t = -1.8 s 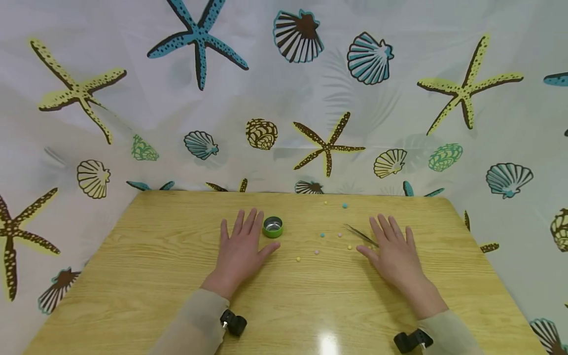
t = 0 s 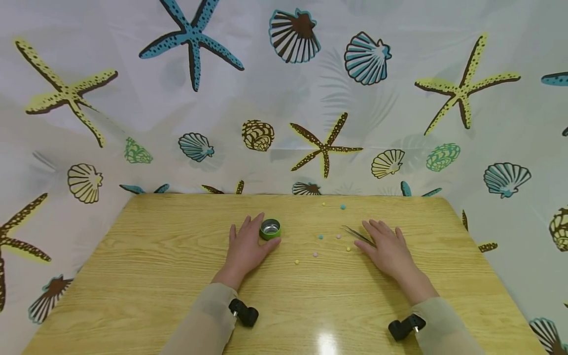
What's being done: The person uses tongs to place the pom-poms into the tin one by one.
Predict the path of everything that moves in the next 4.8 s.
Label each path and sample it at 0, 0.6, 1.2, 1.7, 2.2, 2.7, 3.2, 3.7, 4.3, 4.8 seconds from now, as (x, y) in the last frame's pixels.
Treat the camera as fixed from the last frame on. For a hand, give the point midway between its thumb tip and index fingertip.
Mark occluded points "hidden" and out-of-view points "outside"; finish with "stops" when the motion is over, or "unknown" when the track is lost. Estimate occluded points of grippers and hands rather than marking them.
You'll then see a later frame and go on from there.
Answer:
small green tin: (270, 230) (270, 229) (275, 231) (282, 234) stops
metal tongs: (359, 236) (359, 236) (359, 236) (359, 236) (360, 235) (359, 234) (359, 235) (360, 234) (361, 227) (364, 218)
left hand: (258, 221) (260, 222) (265, 225) (271, 228) stops
right hand: (337, 226) (338, 226) (338, 227) (337, 227) (337, 227) (336, 228) (335, 229) (335, 229) (339, 222) (341, 214)

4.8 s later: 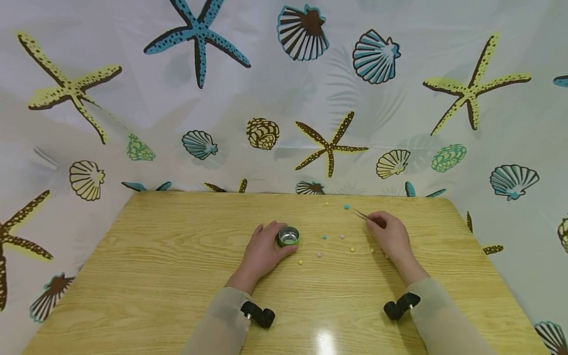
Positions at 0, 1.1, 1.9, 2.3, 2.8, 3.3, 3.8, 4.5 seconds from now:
metal tongs: (368, 218) (366, 211) (364, 211) (364, 211) (366, 210) (360, 211) (340, 216) (319, 228)
blue pom-pom: (347, 207) (347, 207) (347, 207) (347, 207) (350, 205) (341, 205) (320, 211) (298, 226)
right hand: (344, 214) (342, 207) (340, 207) (340, 207) (342, 207) (335, 207) (318, 213) (298, 223)

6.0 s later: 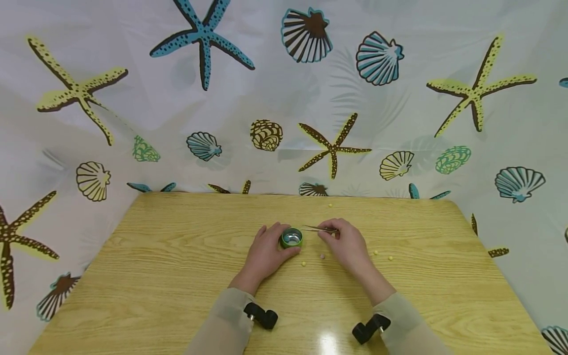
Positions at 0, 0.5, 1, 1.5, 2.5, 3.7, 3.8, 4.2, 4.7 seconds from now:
metal tongs: (322, 230) (340, 215) (346, 212) stops
right hand: (300, 225) (316, 212) (324, 208) stops

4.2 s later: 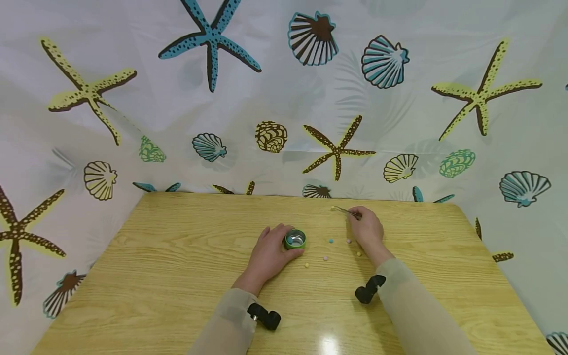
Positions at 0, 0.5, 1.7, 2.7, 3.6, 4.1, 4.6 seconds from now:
metal tongs: (347, 211) (349, 212) (333, 226) (322, 235) (333, 235) (350, 234) (372, 240)
yellow pom-pom: (333, 207) (332, 207) (313, 222) (302, 233) hidden hidden hidden
right hand: (327, 209) (329, 209) (313, 223) (303, 230) (311, 230) (326, 229) (346, 234)

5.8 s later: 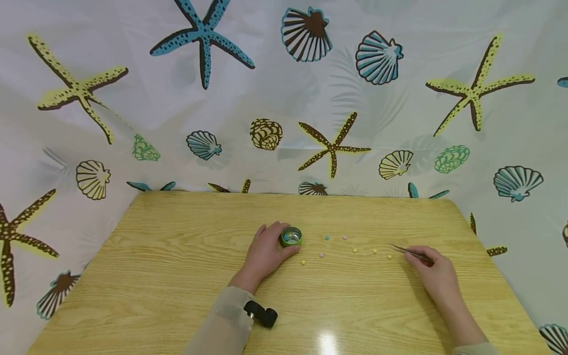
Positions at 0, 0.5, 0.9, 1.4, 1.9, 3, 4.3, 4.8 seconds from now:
metal tongs: (412, 253) (415, 257) (415, 259) (414, 259) (414, 259) (379, 241) (318, 232) (315, 234)
yellow pom-pom: (390, 256) (390, 256) (390, 256) (390, 257) (390, 256) (355, 236) (298, 233) (296, 235)
right hand: (378, 244) (382, 249) (383, 251) (382, 251) (381, 250) (351, 233) (298, 227) (296, 228)

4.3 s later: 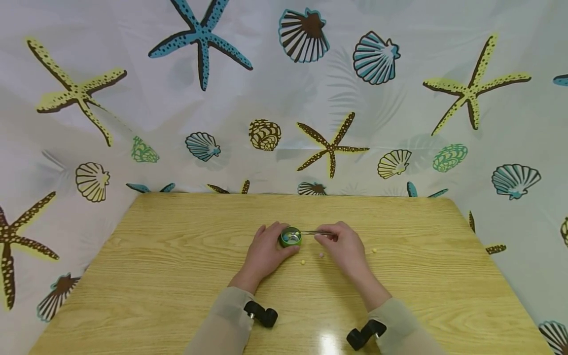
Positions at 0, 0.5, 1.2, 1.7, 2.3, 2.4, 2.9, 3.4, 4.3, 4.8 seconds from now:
metal tongs: (318, 232) (315, 234) (323, 236) (328, 245) (326, 257) (326, 259) (324, 259) (324, 260) (330, 252) (325, 238)
yellow pom-pom: (303, 262) (303, 262) (303, 262) (303, 262) (303, 262) (303, 262) (302, 262) (303, 260) (309, 250) (304, 236)
right hand: (297, 227) (296, 228) (301, 230) (306, 239) (305, 251) (304, 251) (302, 252) (302, 253) (307, 246) (305, 234)

